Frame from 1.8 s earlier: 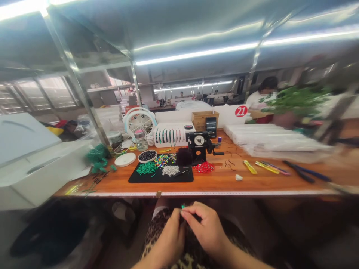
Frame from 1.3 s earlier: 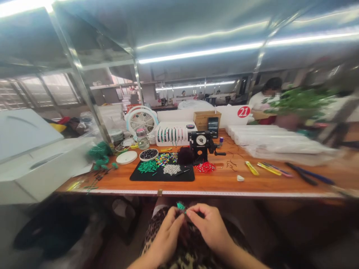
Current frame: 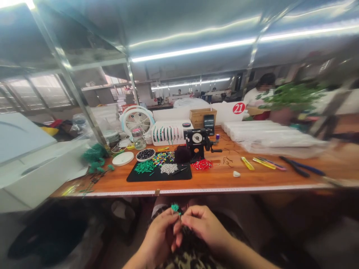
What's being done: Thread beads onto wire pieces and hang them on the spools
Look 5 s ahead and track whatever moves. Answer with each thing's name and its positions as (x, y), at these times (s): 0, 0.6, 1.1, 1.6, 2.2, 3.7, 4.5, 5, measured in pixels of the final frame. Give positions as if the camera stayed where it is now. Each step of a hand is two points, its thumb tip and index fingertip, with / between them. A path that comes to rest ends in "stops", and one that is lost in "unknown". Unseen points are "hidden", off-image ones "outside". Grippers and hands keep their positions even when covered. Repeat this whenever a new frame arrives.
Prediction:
green beaded cluster: (175, 208) (176, 210) (175, 212) (133, 193) (125, 168) stops
thin dark wire: hidden hidden hidden hidden (150, 183) (160, 188) (163, 195) (200, 207)
left hand: (180, 213)/(177, 220) (182, 215)/(178, 221) (182, 215)/(179, 219) (141, 190)/(139, 201) (150, 186)/(147, 192) (162, 189)/(158, 195) (163, 191)/(158, 202) (195, 197)/(189, 207)
right hand: (181, 217)/(184, 229) (186, 206)/(189, 216) (181, 216)/(184, 224) (189, 231)/(197, 239) (185, 220)/(188, 232) (210, 217)/(206, 224) (193, 230)/(198, 246) (197, 242)/(190, 230)

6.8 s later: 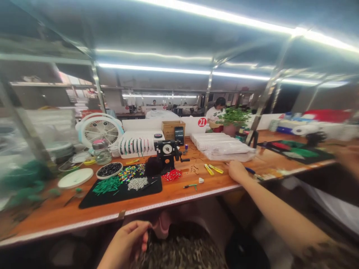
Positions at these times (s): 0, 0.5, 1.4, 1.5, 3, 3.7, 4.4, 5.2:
pink-handled cutters: hidden (170, 207) (160, 235) (159, 236) (230, 172) stops
thin dark wire: (151, 225) (151, 229) (154, 225) (154, 226) (158, 213) (169, 198) stops
left hand: (153, 222)/(147, 237) (154, 221)/(150, 234) (146, 229)/(143, 239) (146, 229)/(144, 240) (143, 220)/(141, 227) (82, 176)/(78, 175) (158, 177)/(158, 176) (153, 168)/(150, 170)

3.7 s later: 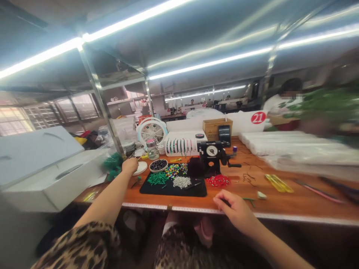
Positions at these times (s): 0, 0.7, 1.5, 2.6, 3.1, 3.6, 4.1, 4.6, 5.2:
thin dark wire: (214, 200) (214, 198) (213, 198) (212, 193) (210, 196) (207, 197) (207, 199) stops
left hand: (141, 163)/(138, 162) (201, 174)/(201, 174) (195, 165)/(191, 166) (220, 202)/(218, 208) (221, 204)/(219, 206) (200, 194)/(201, 201) (206, 195)/(202, 209) (207, 197)/(204, 211) (208, 198)/(204, 212)
right hand: (215, 199)/(219, 207) (215, 198)/(219, 205) (214, 199)/(218, 206) (212, 189)/(209, 193) (210, 192)/(208, 196) unknown

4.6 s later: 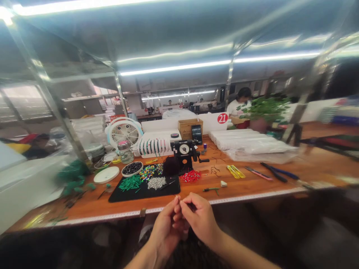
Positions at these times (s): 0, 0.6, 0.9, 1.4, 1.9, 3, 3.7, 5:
thin dark wire: (180, 200) (180, 200) (180, 200) (181, 200) (184, 200) (185, 191) (184, 191) (190, 192)
left hand: (179, 197)/(176, 211) (179, 198)/(176, 212) (180, 197)/(177, 212) (180, 196)/(177, 211) (184, 193)/(182, 208) (189, 191)/(189, 195) stops
right hand: (182, 202)/(182, 210) (181, 203)/(181, 211) (182, 203)/(183, 212) (182, 202)/(183, 210) (186, 199)/(189, 207) (190, 189)/(193, 199) (190, 189)/(192, 198) (192, 193)/(190, 197)

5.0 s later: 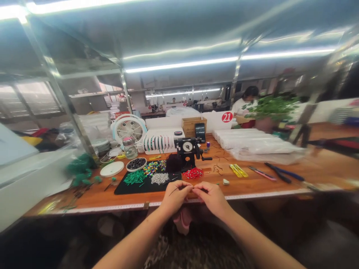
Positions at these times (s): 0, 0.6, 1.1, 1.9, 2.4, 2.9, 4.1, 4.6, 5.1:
thin dark wire: (192, 188) (187, 187) (186, 190) (184, 192) (189, 195) (191, 194) (189, 198) (181, 188) (180, 188)
left hand: (193, 186)/(193, 189) (176, 178)/(176, 181) (173, 177)/(172, 182) (170, 180)/(169, 186) (190, 191)/(190, 197) (163, 187)/(165, 188) (165, 179)/(167, 180) (178, 179)/(176, 181) (178, 185)/(169, 186)
right hand: (194, 189)/(192, 192) (196, 194)/(198, 200) (197, 197)/(201, 204) (197, 198)/(200, 204) (187, 197)/(189, 203) (192, 196)/(195, 205) (190, 199)/(193, 207) (182, 190)/(183, 196) (181, 190)/(183, 198)

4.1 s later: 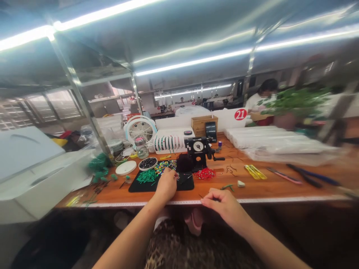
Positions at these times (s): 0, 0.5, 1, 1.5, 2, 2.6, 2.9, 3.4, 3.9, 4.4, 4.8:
thin dark wire: (201, 197) (193, 187) (191, 187) (192, 188) (192, 188) (195, 190) (194, 190) (195, 190) (197, 187) (203, 183) (201, 185)
left hand: (176, 178)/(178, 179) (190, 178)/(187, 180) (189, 184)/(180, 185) (190, 186)/(182, 188) (192, 188)/(183, 187) (197, 191)/(188, 185) (196, 192)/(188, 185) (196, 192)/(188, 186) (196, 188)/(192, 183) (199, 185)/(197, 181) (199, 187)/(199, 185)
right hand: (202, 199)/(206, 207) (194, 189)/(195, 195) (192, 189)/(195, 197) (192, 190)/(195, 198) (194, 189)/(195, 195) (195, 187)/(196, 193) (194, 187)/(197, 193) (195, 186)/(199, 194) (200, 184)/(201, 190) (217, 166)/(216, 172) (207, 187)/(200, 188)

